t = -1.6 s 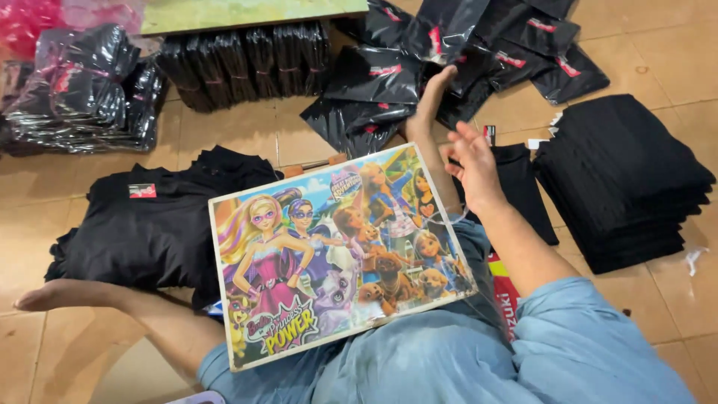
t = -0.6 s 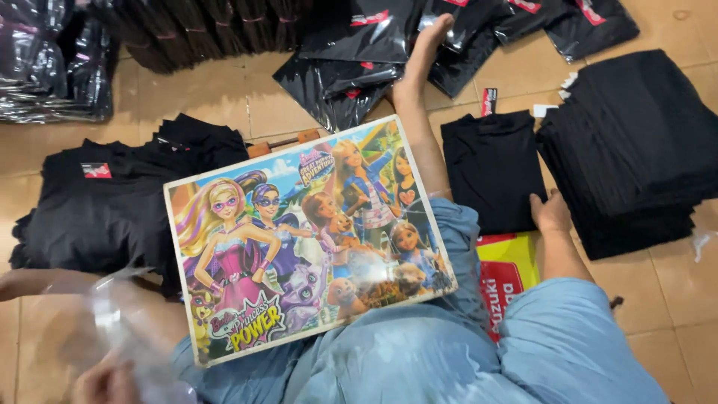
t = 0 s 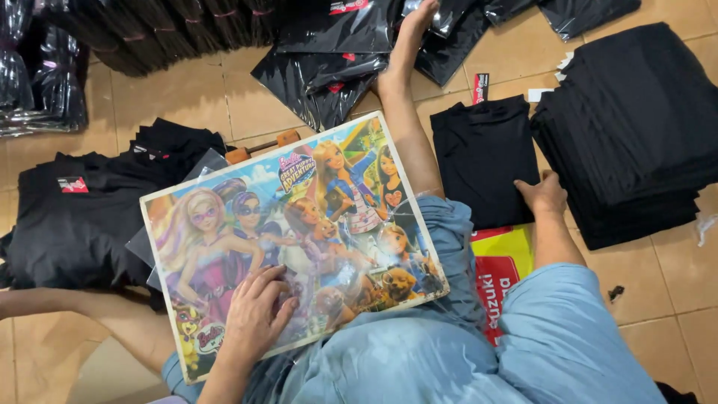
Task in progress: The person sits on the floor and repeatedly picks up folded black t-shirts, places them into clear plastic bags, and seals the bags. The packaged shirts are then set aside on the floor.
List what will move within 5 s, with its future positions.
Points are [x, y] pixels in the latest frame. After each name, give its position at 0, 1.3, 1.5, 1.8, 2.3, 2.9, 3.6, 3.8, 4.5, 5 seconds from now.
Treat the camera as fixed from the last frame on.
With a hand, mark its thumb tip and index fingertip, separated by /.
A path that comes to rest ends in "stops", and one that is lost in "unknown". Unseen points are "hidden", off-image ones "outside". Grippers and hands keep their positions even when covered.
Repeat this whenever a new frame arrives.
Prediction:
folded black t-shirt: [485, 163] [509, 162] [457, 166] [255, 276] [142, 395] outside outside outside outside outside
clear plastic bag: [241, 241] [248, 234] [237, 243] [216, 272] [216, 272] [216, 272] [216, 272] [216, 272] [254, 245] [241, 232]
left hand: [294, 300]/[289, 294] [283, 291]/[281, 272] [284, 297]/[277, 277] [252, 311]/[263, 277] [271, 317]/[245, 285] [250, 299]/[227, 274] [213, 301]/[219, 270] [203, 306]/[219, 270] [303, 302]/[289, 291] [258, 262]/[255, 265]
right hand: [517, 180]/[545, 173] [621, 119]/[619, 106] [574, 112]/[576, 102] [431, 163]/[438, 156] [319, 261]/[308, 236] [333, 237]/[322, 224] [319, 276]/[305, 260] [318, 276]/[306, 262] [396, 237]/[383, 210] [397, 274]/[381, 260]

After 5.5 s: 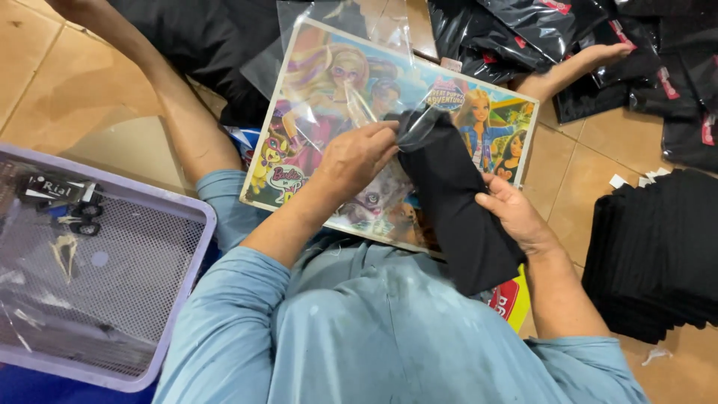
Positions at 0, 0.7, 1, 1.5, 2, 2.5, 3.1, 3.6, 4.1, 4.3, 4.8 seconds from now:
folded black t-shirt: [454, 202] [424, 174] [425, 156] [402, 165] [401, 168] [394, 174] [394, 174] [399, 87] [399, 109] [398, 108] [395, 97]
clear plastic bag: [353, 90] [391, 95] [393, 99] [390, 95] [388, 95] [396, 108] [395, 114] [398, 93] [398, 115] [397, 114] [396, 102]
left hand: [402, 149]/[390, 148] [381, 175]/[380, 177] [364, 182]/[364, 187] [351, 176]/[347, 172] [350, 189]/[352, 173] [336, 192]/[339, 187] [333, 201]/[335, 202] [349, 170]/[350, 175] [342, 198]/[334, 204] [343, 194]/[357, 176] [357, 190]/[381, 176]
right hand: [473, 199]/[464, 179] [453, 182]/[448, 167] [453, 170]/[454, 151] [457, 172]/[454, 163] [455, 165]/[468, 142] [443, 188]/[443, 188] [449, 202]/[448, 201] [454, 173]/[451, 171] [474, 183]/[475, 173] [463, 178]/[458, 165] [400, 195]/[396, 189]

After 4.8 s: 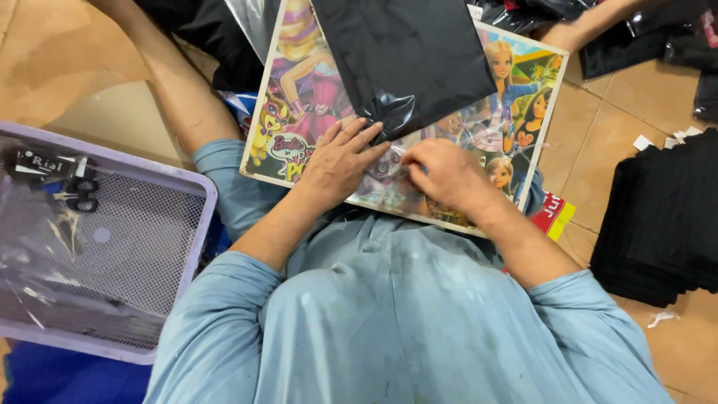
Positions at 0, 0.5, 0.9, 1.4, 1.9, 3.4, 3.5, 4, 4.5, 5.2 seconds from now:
folded black t-shirt: [406, 54] [404, 58] [403, 56] [404, 87] [404, 90] [428, 86] [462, 88] outside hidden hidden
clear plastic bag: [406, 61] [404, 64] [403, 61] [402, 94] [403, 98] [429, 90] [462, 91] outside hidden hidden
clear plastic bag: hidden hidden hidden hidden hidden [333, 95] [344, 91] [361, 105] [378, 102] [401, 106]
stack of folded black t-shirts: [659, 219] [659, 219] [659, 219] [659, 219] [659, 219] [659, 219] [659, 219] [659, 219] [659, 219] [694, 211]
left hand: [365, 160]/[390, 145] [365, 161]/[389, 146] [367, 161]/[389, 147] [341, 198]/[354, 179] [344, 197]/[352, 189] [334, 129]/[329, 93] [335, 131]/[331, 94] [347, 146]/[339, 107] [375, 138]/[369, 129] [382, 146]/[380, 144]
right hand: [411, 165]/[407, 159] [399, 184]/[406, 178] [423, 192]/[431, 186] [522, 268]/[533, 273] [482, 198]/[462, 173] [499, 121]/[497, 119] [532, 118]/[531, 115] [603, 47]/[630, 9] [408, 175]/[403, 154] [601, 253]/[611, 261]

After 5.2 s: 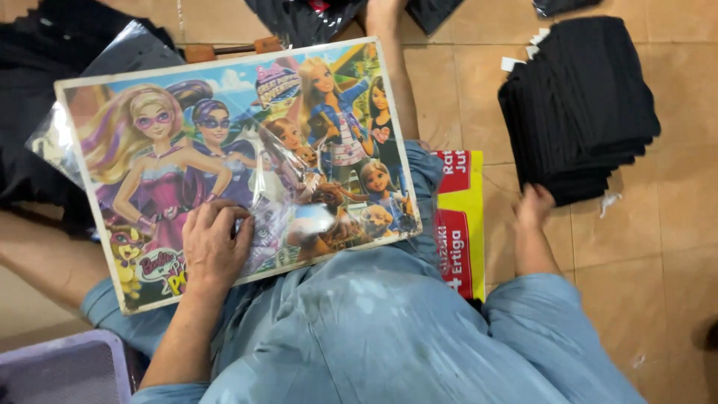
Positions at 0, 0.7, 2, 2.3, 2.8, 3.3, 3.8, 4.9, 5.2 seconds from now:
folded black t-shirt: [597, 84] [597, 84] [593, 92] [572, 102] [510, 141] [501, 140] [511, 137] [508, 139] [547, 109]
clear plastic bag: [247, 174] [250, 174] [250, 174] [248, 173] [252, 174] [250, 170] [228, 166] [219, 173] [220, 179]
stack of folded black t-shirts: [578, 110] [579, 117] [573, 111] [551, 120] [493, 163] [481, 195] stops
left hand: [250, 219]/[246, 219] [248, 222]/[244, 220] [251, 220]/[246, 218] [252, 216]/[249, 215] [253, 214]/[250, 214] [259, 217]/[252, 215] [266, 221]/[258, 221] [266, 224]/[257, 217] [272, 233]/[260, 226]
right hand: [526, 183]/[538, 184] [534, 201]/[523, 200] [520, 168]/[508, 175] [485, 173]/[476, 173] [440, 243]/[440, 246] [522, 158]/[526, 149] [552, 139]/[565, 151] [552, 148]/[549, 141] [614, 113]/[617, 111]

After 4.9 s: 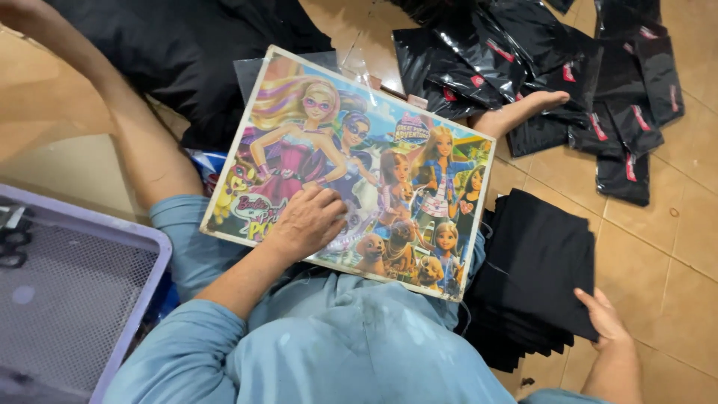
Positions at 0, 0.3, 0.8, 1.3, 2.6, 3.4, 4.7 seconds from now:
folded black t-shirt: [542, 264] [587, 256] [501, 160] [349, 185] [436, 244] [405, 235] [390, 184]
clear plastic bag: [342, 163] [340, 168] [326, 164] [273, 162] [330, 168] [290, 146] [356, 143]
left hand: [346, 220]/[343, 211] [344, 230]/[339, 219] [339, 230]/[344, 203] [319, 229]/[308, 190] [338, 203]/[334, 195] [340, 177]/[332, 173] [325, 207]/[329, 208]
right hand: [577, 289]/[575, 283] [641, 286]/[643, 286] [565, 200]/[566, 176] [392, 209]/[394, 187] [464, 249]/[450, 234] [420, 231]/[406, 221] [414, 198]/[410, 189]

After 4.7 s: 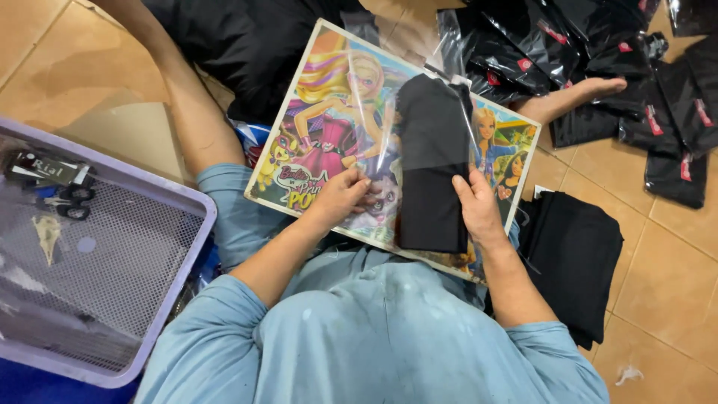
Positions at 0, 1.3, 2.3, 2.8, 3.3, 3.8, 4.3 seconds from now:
folded black t-shirt: [433, 163] [399, 179] [412, 141] [415, 111] [417, 98] stops
clear plastic bag: [404, 118] [413, 109] [414, 120] [415, 117] [416, 103] stops
left hand: [369, 181]/[371, 183] [344, 195]/[347, 180] [345, 184]/[349, 186] [347, 204]/[346, 192] [361, 182]/[383, 171] stops
right hand: [458, 177]/[454, 169] [453, 195]/[453, 194] [456, 195]/[451, 188] [476, 197]/[477, 184] [424, 181]/[420, 174] [389, 211]/[393, 208] [408, 220]/[416, 217]

